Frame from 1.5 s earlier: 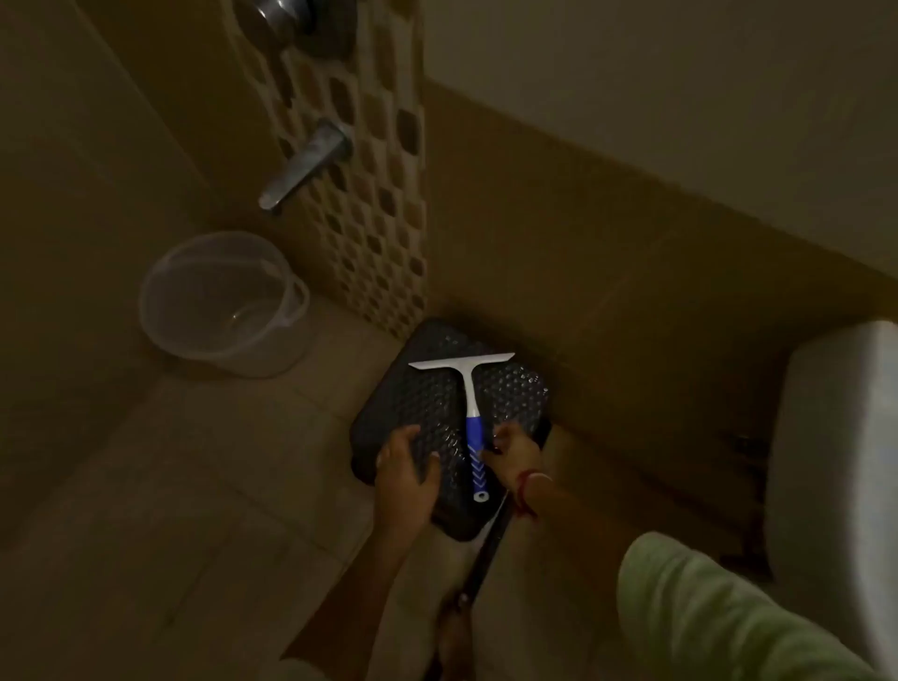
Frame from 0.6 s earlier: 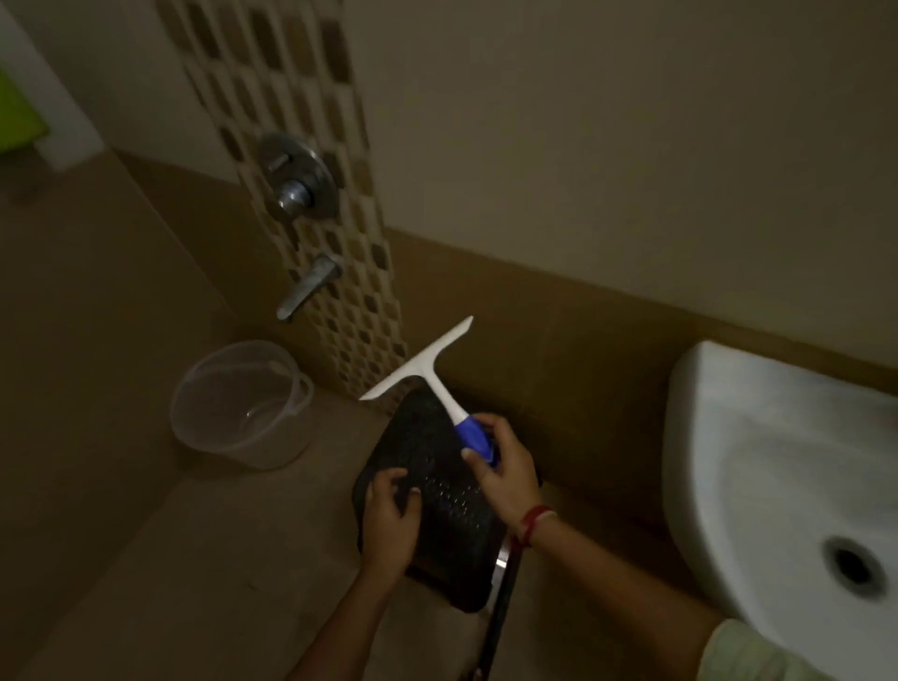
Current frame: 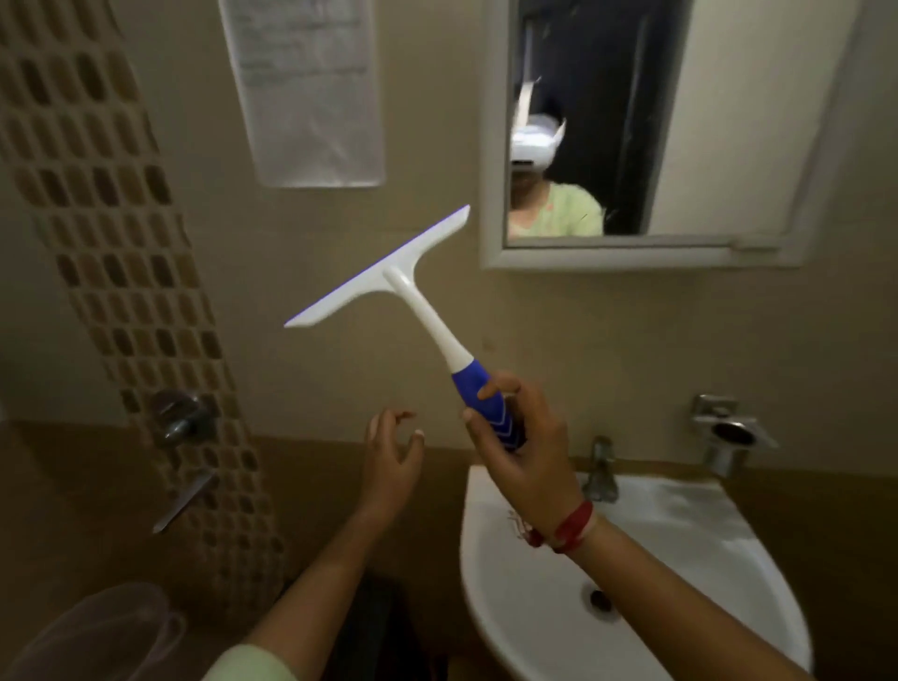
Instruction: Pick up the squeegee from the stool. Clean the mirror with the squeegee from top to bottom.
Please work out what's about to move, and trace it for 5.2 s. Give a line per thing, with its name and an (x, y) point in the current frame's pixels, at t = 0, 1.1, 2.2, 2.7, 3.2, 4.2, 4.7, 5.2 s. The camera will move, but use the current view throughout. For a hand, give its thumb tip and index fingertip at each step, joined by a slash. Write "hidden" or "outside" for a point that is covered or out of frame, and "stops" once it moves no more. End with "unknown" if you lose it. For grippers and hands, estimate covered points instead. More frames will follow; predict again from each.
white squeegee with blue handle: (446, 341) outside outside outside outside (616, 53) (615, 45) (609, 73)
left hand: (419, 431)/(414, 415) (493, 65)/(472, 9) unknown
right hand: (467, 412)/(479, 393) outside outside/(593, 35) (616, 25)/(574, 72) (614, 69)/(584, 94) (605, 116)/(575, 138) (601, 113)/(575, 134) (598, 137)/(572, 158)

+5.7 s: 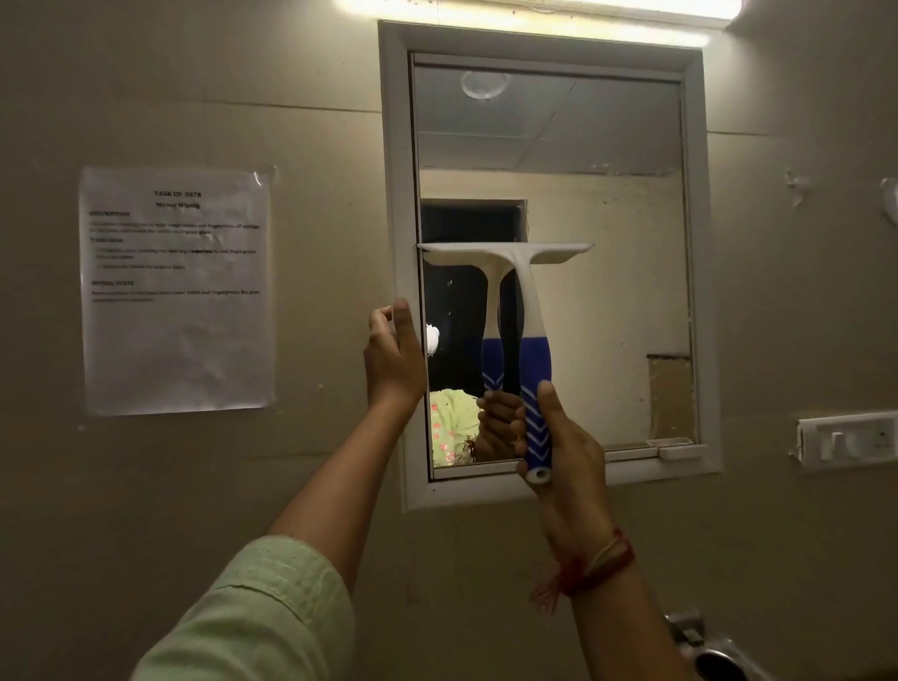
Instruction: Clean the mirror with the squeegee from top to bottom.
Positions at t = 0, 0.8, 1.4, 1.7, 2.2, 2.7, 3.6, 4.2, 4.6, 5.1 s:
white squeegee with blue handle: (533, 333) (535, 406) (537, 389) (534, 421) (536, 438) (531, 463) (529, 487) (532, 474) (532, 506) (535, 528)
right hand: (537, 395)/(511, 411) (541, 480)/(516, 491) (545, 461)/(520, 480) (539, 486)/(515, 506) (543, 512)/(517, 526) (536, 544)/(506, 549) (533, 565)/(508, 574) (534, 547)/(508, 566) (535, 579)/(509, 604) (544, 599)/(509, 620)

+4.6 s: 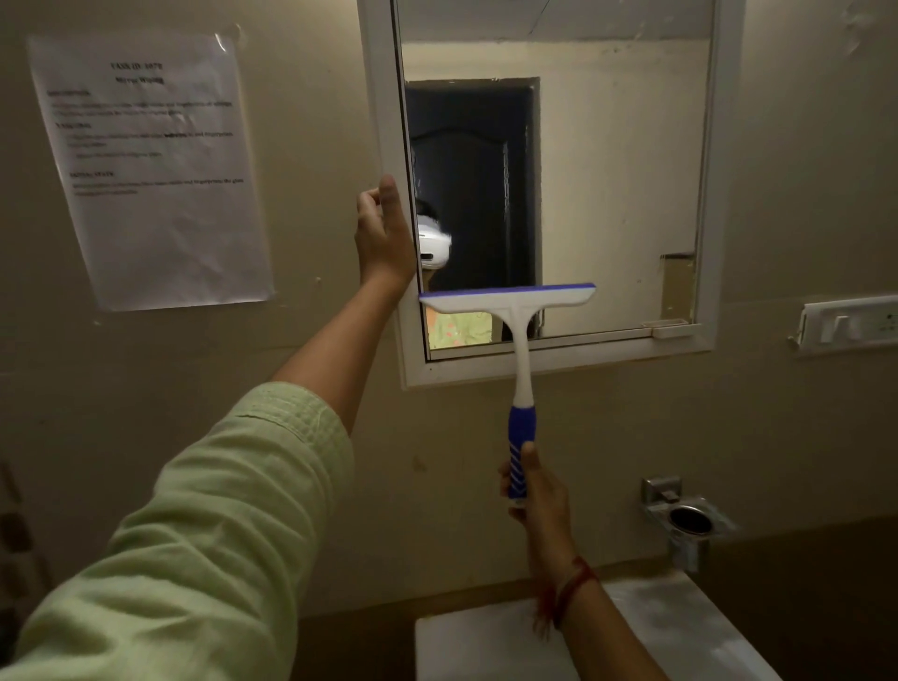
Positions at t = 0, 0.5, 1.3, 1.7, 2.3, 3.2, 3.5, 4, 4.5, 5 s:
white squeegee with blue handle: (523, 382) (524, 398) (526, 389) (529, 375) (527, 405) outside outside (609, 10) (613, 47) (617, 76)
right hand: (524, 442)/(500, 463) (528, 452)/(500, 475) (530, 448)/(507, 478) (538, 438)/(515, 462) (536, 468)/(512, 491) (670, 51)/(625, 102) (634, 35)/(599, 82) (618, 80)/(587, 131) (611, 116)/(583, 173) (612, 137)/(535, 206)

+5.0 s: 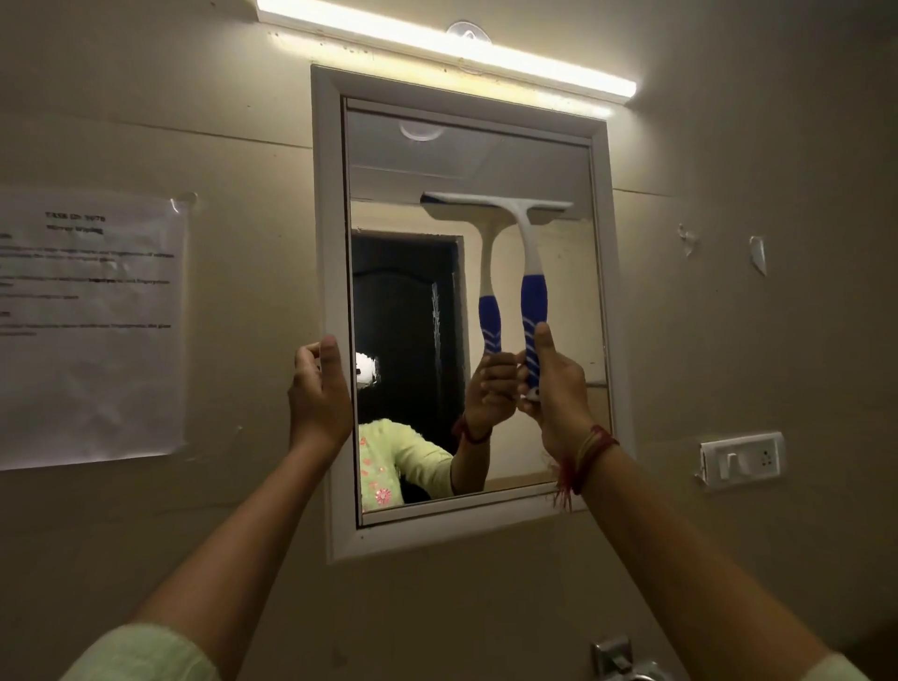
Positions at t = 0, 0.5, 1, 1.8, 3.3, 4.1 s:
white squeegee with blue handle: (533, 274) (537, 291) (540, 308) (546, 384) (542, 428) (540, 430)

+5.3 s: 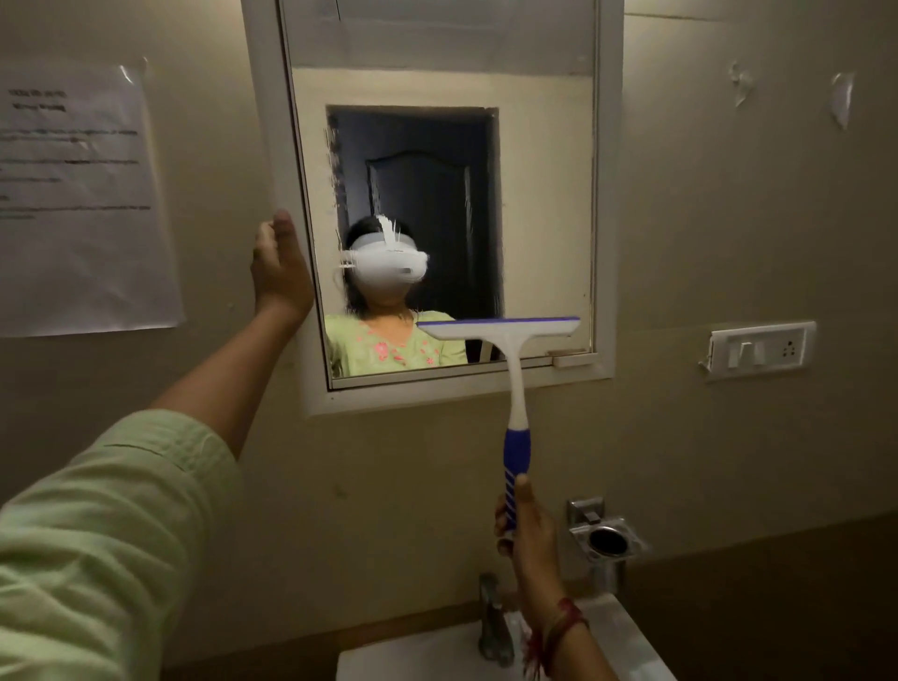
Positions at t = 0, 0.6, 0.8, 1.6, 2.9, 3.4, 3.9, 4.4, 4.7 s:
white squeegee with blue handle: (518, 411) (513, 415) (514, 399) (519, 415) (569, 28) (546, 11) (544, 35) (544, 96) (544, 130)
right hand: (518, 474)/(496, 502) (518, 482)/(499, 517) (520, 466)/(504, 501) (529, 489)/(508, 528) (585, 91)/(557, 137) (561, 73)/(527, 113) (555, 105)/(516, 141) unknown

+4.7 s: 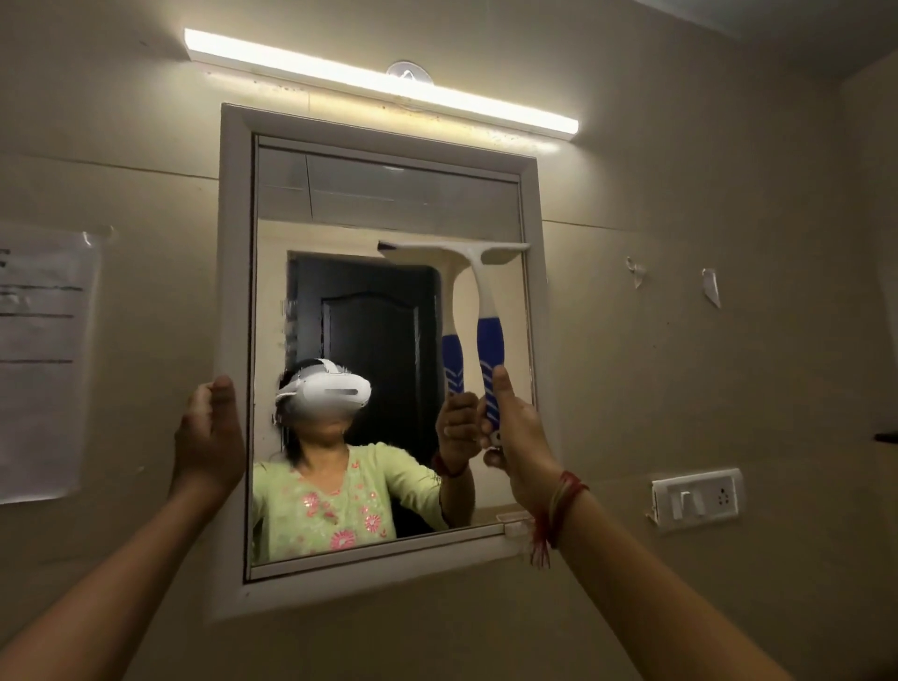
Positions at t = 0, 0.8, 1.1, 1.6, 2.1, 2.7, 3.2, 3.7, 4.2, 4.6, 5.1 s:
white squeegee with blue handle: (488, 317) (494, 379) (496, 362) (498, 393) (497, 423) (499, 496) (499, 529) (499, 562) (498, 599) (501, 598) (502, 624)
right hand: (499, 365)/(471, 394) (500, 434)/(468, 475) (506, 419)/(481, 456) (507, 455)/(485, 493) (506, 489)/(482, 534) (508, 573)/(485, 622) (508, 612)/(483, 663) (507, 651)/outside outside outside outside

